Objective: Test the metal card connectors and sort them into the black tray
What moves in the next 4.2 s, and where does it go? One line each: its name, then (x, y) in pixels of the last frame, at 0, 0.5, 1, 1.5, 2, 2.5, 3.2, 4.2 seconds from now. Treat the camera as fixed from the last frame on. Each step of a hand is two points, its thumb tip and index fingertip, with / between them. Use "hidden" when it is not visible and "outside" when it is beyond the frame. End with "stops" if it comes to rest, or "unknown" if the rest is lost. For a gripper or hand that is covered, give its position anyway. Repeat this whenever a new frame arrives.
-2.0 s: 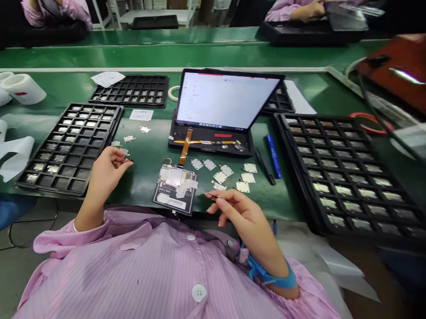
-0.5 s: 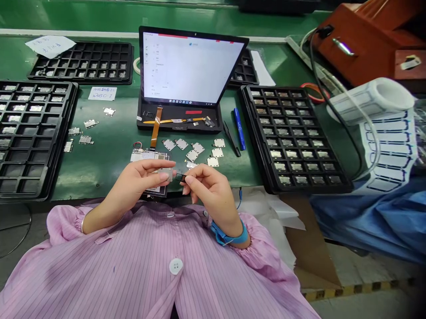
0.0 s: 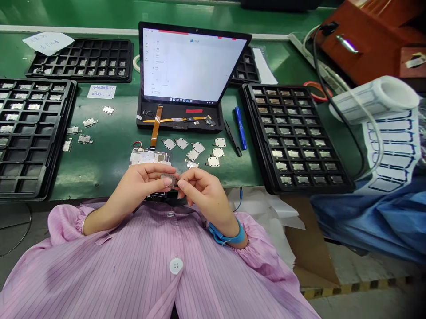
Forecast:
metal card connector: (169, 180) (169, 183) (175, 157) stops
left hand: (174, 180)/(175, 169) (173, 180)/(171, 177) (163, 170)/(166, 161) (163, 170)/(166, 161) (166, 168)/(171, 158) (175, 160)/(177, 157) (165, 168)/(167, 157) (165, 170)/(167, 159)
right hand: (178, 180)/(182, 186) (170, 179)/(173, 182) (179, 155)/(179, 152) (178, 156)/(177, 152) (180, 155)/(176, 151) (178, 155)/(182, 142) (180, 154)/(179, 150) (182, 155)/(179, 151)

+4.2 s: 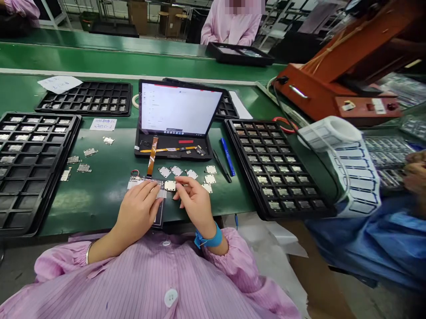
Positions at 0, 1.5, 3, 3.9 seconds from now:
small black card tray: hidden hidden (189, 201) (214, 188)
metal card connector: (170, 185) (169, 184) (180, 195) hidden
left hand: (160, 198)/(162, 186) (158, 197)/(160, 187) (176, 197)/(181, 192) (92, 175)/(90, 172)
right hand: (176, 183)/(173, 179) (173, 193)/(162, 188) (198, 202)/(196, 207) (215, 189)/(217, 191)

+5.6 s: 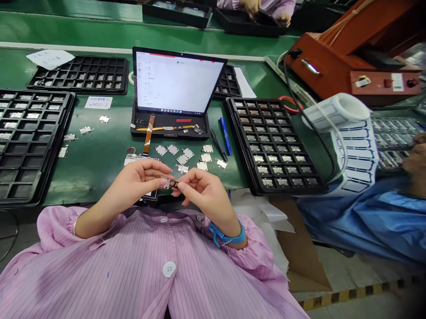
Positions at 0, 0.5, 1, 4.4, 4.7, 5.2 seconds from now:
small black card tray: (174, 183) (183, 193) hidden hidden hidden hidden
metal card connector: (164, 183) (175, 187) (184, 191) (170, 165) (171, 157) (164, 156)
right hand: (178, 182)/(184, 186) (182, 204)/(185, 196) (179, 194)/(184, 197) (169, 165)/(170, 155) (175, 161)/(175, 154) (174, 161)/(174, 157)

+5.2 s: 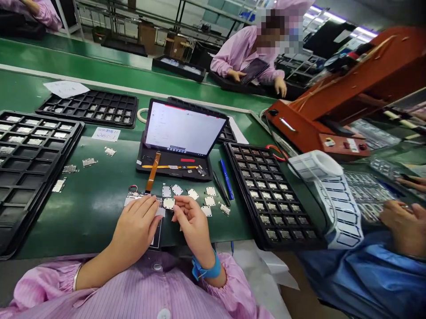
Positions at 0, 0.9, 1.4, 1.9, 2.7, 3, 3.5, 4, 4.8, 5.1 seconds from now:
small black card tray: hidden hidden hidden hidden (208, 220) (210, 226) (224, 213) (221, 222) (176, 228) (175, 232)
metal card connector: (168, 204) (167, 201) (165, 204) (167, 202) (189, 215) (190, 216) (220, 217) (221, 220) (224, 225) (224, 225)
metal card connector: (59, 185) (59, 185) (59, 185) (59, 185) (59, 185) (59, 185) (59, 185) (73, 191) (161, 224) (165, 235)
left hand: (159, 213)/(161, 202) (157, 214)/(159, 202) (153, 213)/(158, 204) (154, 213)/(158, 204) (175, 216)/(178, 216) (189, 228)/(193, 211) (60, 174)/(63, 166) (75, 192)/(71, 188) (165, 230)/(163, 209) (169, 232)/(169, 220)
right hand: (175, 205)/(174, 199) (177, 216)/(167, 206) (175, 214)/(162, 206) (170, 207)/(168, 201) (214, 220)/(208, 226) (219, 226)/(212, 227) (230, 217)/(228, 215) (224, 226)/(222, 228) (182, 230)/(181, 228) (180, 232)/(176, 229)

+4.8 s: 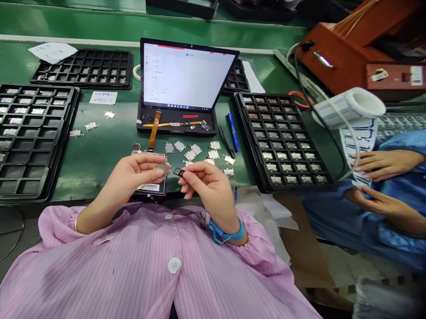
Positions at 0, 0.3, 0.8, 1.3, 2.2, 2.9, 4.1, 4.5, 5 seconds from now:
small black card tray: (178, 172) (177, 175) (176, 177) (177, 181) hidden hidden hidden hidden hidden
metal card connector: (164, 169) (168, 177) (169, 179) (171, 181) (173, 156) (173, 158) hidden (173, 157) (173, 158)
left hand: (167, 172)/(165, 158) (171, 174)/(172, 167) (173, 176)/(173, 171) (175, 179)/(178, 173) (162, 172)/(165, 161) (162, 171)/(164, 160) (174, 160)/(175, 159) (167, 166)/(166, 153) (162, 168)/(164, 157)
right hand: (183, 172)/(183, 172) (181, 174)/(179, 173) (180, 178)/(177, 177) (177, 181)/(177, 179) (179, 154)/(174, 151) (179, 155)/(174, 153) (177, 157)/(176, 144) (180, 156)/(176, 150) (183, 156)/(180, 152)

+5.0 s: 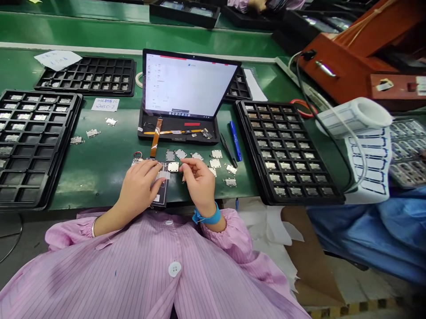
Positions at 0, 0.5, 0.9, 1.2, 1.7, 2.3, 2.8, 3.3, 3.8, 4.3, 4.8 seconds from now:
small black card tray: hidden hidden hidden hidden hidden hidden hidden hidden hidden (178, 186) (193, 181)
metal card connector: (173, 167) (173, 167) (173, 167) (173, 168) (173, 167) (168, 167) (171, 167) (171, 166) (176, 168) (174, 185) (178, 178)
left hand: (162, 177)/(164, 166) (161, 177)/(164, 167) (161, 177)/(163, 167) (161, 177)/(164, 167) (161, 177)/(163, 167) (161, 177)/(163, 167) (161, 177)/(163, 168) (161, 177)/(164, 168) (163, 178)/(164, 168) (174, 186)/(175, 187) (176, 180)/(181, 169)
right hand: (184, 165)/(180, 161) (186, 164)/(183, 161) (186, 164)/(182, 162) (185, 165)/(181, 163) (184, 166)/(181, 164) (183, 170)/(170, 166) (182, 172)/(169, 168) (183, 169)/(168, 170) (177, 172)/(175, 165) (180, 186)/(180, 191) (198, 182)/(197, 185)

